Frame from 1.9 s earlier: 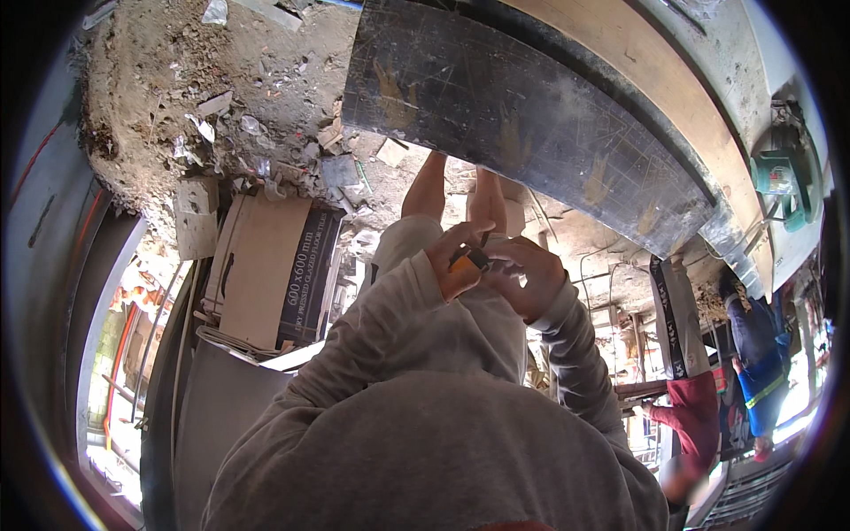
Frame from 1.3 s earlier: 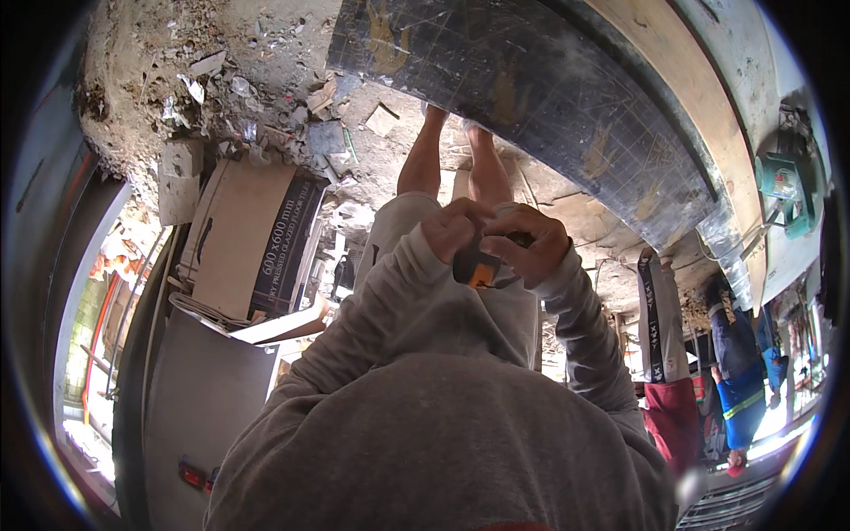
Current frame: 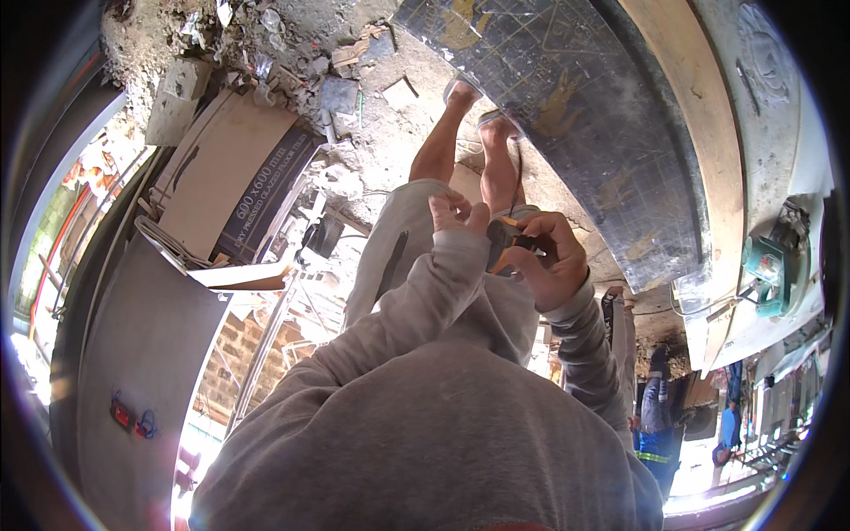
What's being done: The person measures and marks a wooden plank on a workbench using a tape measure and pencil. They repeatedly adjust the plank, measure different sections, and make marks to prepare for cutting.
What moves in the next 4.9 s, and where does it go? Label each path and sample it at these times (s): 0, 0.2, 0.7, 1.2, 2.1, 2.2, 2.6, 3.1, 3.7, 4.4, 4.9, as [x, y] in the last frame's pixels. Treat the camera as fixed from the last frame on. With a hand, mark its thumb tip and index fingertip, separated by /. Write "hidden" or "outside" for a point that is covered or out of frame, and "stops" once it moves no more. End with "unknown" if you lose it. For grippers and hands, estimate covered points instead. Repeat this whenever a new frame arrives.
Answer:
orange and black tape measure: [505, 246] [493, 241] [384, 139] [386, 104] [389, 103] [388, 101] [389, 96] [396, 101] [402, 105] [413, 109] [413, 67]
worn wooden pencil: [746, 82] [746, 82] [746, 82] [746, 82] [708, 15] [701, 4] outside outside outside [478, 8] [477, 8]
left hand: [480, 212]/[462, 190] [505, 253]/[519, 204] [398, 152]/[404, 118] [400, 98]/[409, 93] [412, 80]/[413, 87] [410, 77]/[412, 85] [410, 63]/[411, 81] [406, 65]/[406, 81] [409, 63]/[410, 78] [405, 62]/[405, 75] [406, 62]/[408, 70]
right hand: [512, 251]/[527, 234] [510, 234]/[518, 219] outside outside [769, 109]/[777, 93] [774, 107]/[781, 97] unknown

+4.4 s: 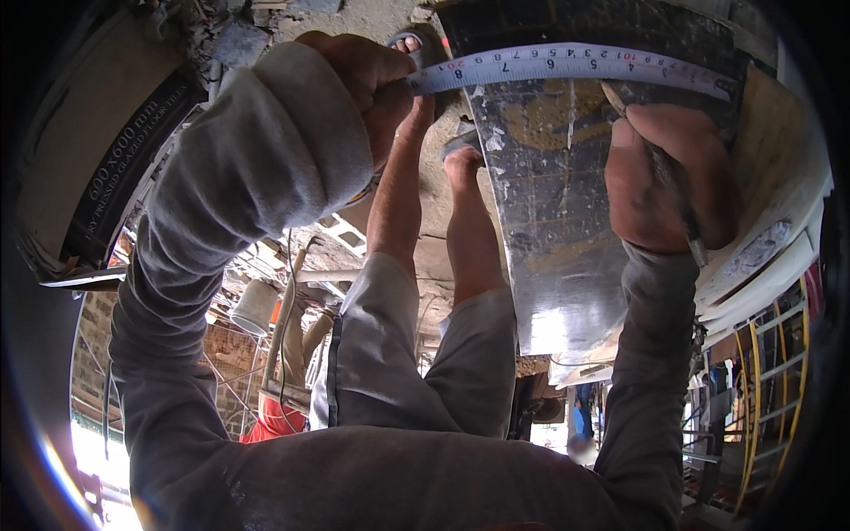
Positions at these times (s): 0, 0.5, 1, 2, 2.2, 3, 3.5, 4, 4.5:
orange and black tape measure: [368, 183] [399, 100] [402, 101] [400, 101] [401, 101] [324, 260] [382, 300] stops
worn wooden pencil: [656, 166] [656, 164] [655, 165] [650, 168] [651, 165] [656, 183] [671, 171] [671, 166] [675, 158]
left hand: [389, 85]/[373, 101] [394, 87]/[383, 97] [390, 81]/[381, 88] [394, 88]/[394, 73] [400, 86]/[397, 79] [323, 214]/[334, 230] [381, 280]/[388, 288] [382, 275]/[387, 280] [382, 274]/[389, 279]
right hand: [628, 125]/[644, 113] [629, 115]/[642, 105] [627, 118]/[642, 109] [621, 115]/[642, 113] [621, 117]/[641, 111] [613, 124]/[637, 112] [620, 136]/[652, 106] [627, 122]/[641, 100] [638, 115]/[640, 83]

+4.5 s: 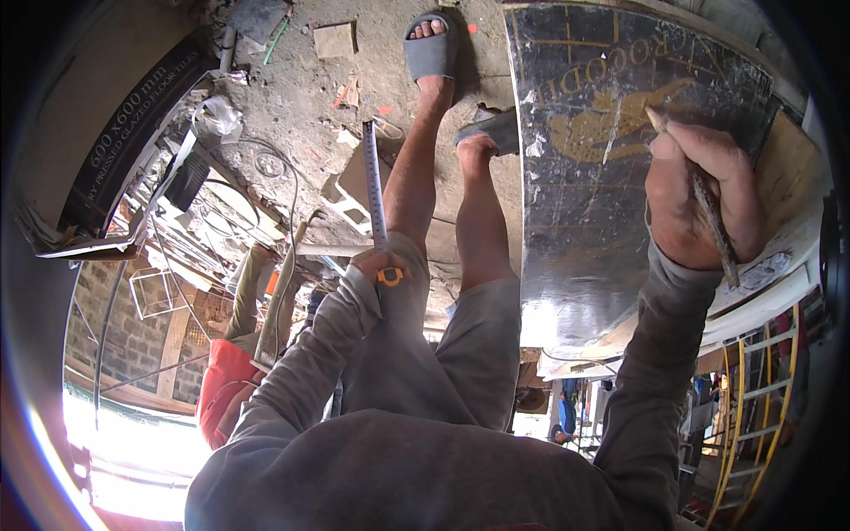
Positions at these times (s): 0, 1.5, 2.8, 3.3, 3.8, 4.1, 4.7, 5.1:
orange and black tape measure: [389, 276] [409, 389] [750, 273] stops
worn wooden pencil: [699, 189] hidden [711, 295] stops
green circular saw: hidden [649, 369] [649, 369] [649, 369] [653, 366] [621, 393] [604, 366] [616, 378]
left hand: [389, 255]/[395, 261] [423, 361]/[446, 336] [706, 309]/[719, 317] [702, 304]/[714, 316] [696, 294]/[717, 302] stops
right hand: [671, 143]/[682, 117] [557, 333]/[545, 312] [576, 387]/[582, 387] [629, 403]/[627, 402] [632, 379]/[651, 380] [611, 412]/[621, 413] [604, 373]/[597, 382] [647, 359]/[650, 360]

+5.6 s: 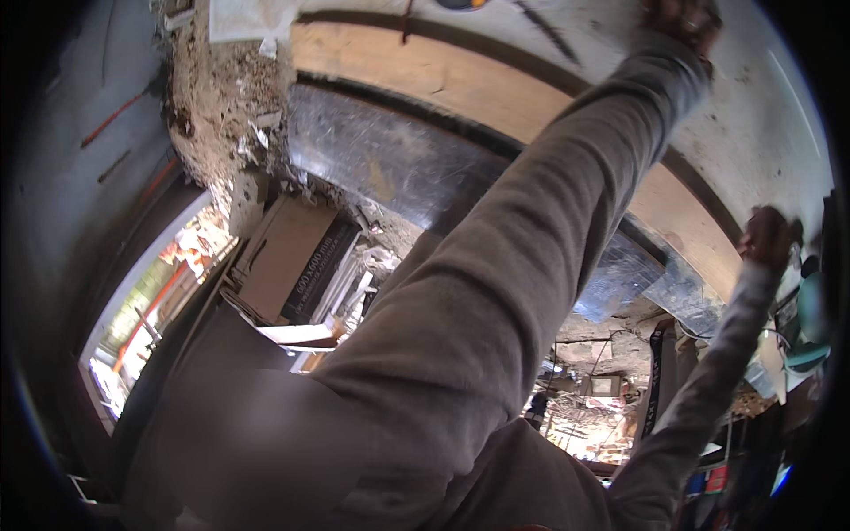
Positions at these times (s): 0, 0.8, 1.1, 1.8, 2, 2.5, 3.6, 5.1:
orange and black tape measure: [458, 3] [458, 3] [440, 88] [410, 245] [397, 228] [357, 197] [358, 198] [372, 157]
small metal nail: hidden hidden [474, 351] hidden hidden hidden hidden [358, 121]
left hand: [728, 78]/[725, 24] [362, 177]/[362, 166] [532, 5]/outside [403, 255]/[422, 224] [397, 238]/[389, 195] [360, 199]/[362, 182] [349, 171]/[357, 176] [359, 173]/[362, 164]
right hand: [760, 224]/[762, 217] [484, 342]/[490, 333] [473, 352]/[480, 349] [448, 219]/[454, 223] [397, 213]/[404, 197] [353, 132]/[367, 123] [354, 66]/[366, 49] [353, 131]/[354, 125]

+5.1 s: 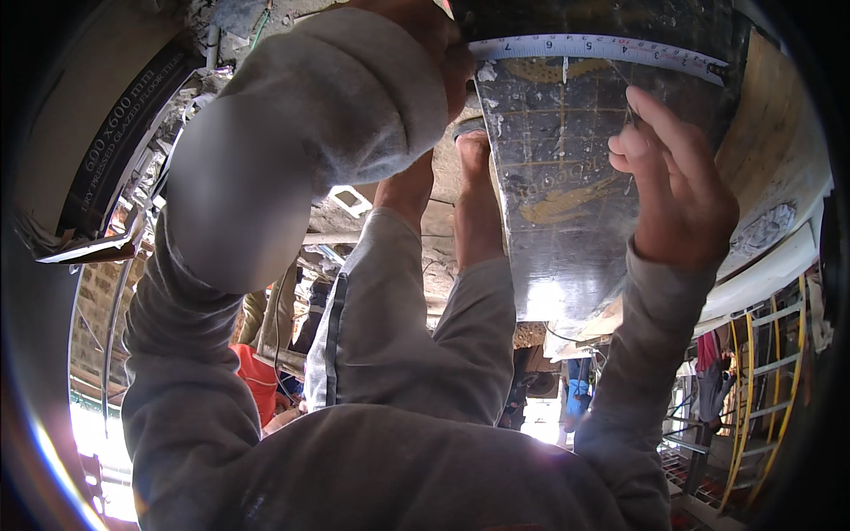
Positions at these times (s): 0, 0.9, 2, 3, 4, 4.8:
orange and black tape measure: [465, 56] [472, 52] [478, 56] [399, 159] [398, 265] [389, 254]
small metal nail: [620, 76] [605, 69] [605, 74] hidden hidden [609, 60]
left hand: [429, 76]/[434, 53] [471, 55]/[441, 57] [473, 65]/[448, 78] [389, 132]/[395, 123] [389, 237]/[410, 245] [385, 228]/[405, 234]
right hand: [638, 128]/[634, 101] [604, 91]/[612, 88] [607, 88]/[614, 92] [601, 64]/[607, 79] [613, 105]/[613, 120] [632, 73]/[627, 72]

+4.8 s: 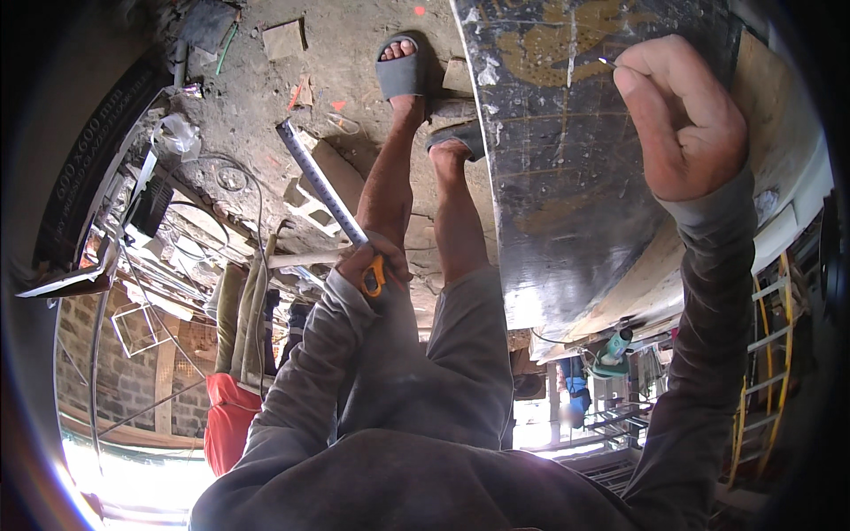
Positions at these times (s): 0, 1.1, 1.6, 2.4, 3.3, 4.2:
small metal nail: [607, 62] [641, 77] [603, 68] [605, 66] [607, 61] hidden
left hand: [366, 248]/[387, 252] [374, 242]/[397, 249] [374, 239]/[398, 250] stops
right hand: [631, 75]/[626, 74] [661, 85]/[657, 82] [620, 84]/[623, 88] [618, 74]/[621, 77] [623, 77]/[620, 83] [605, 47]/[632, 74]

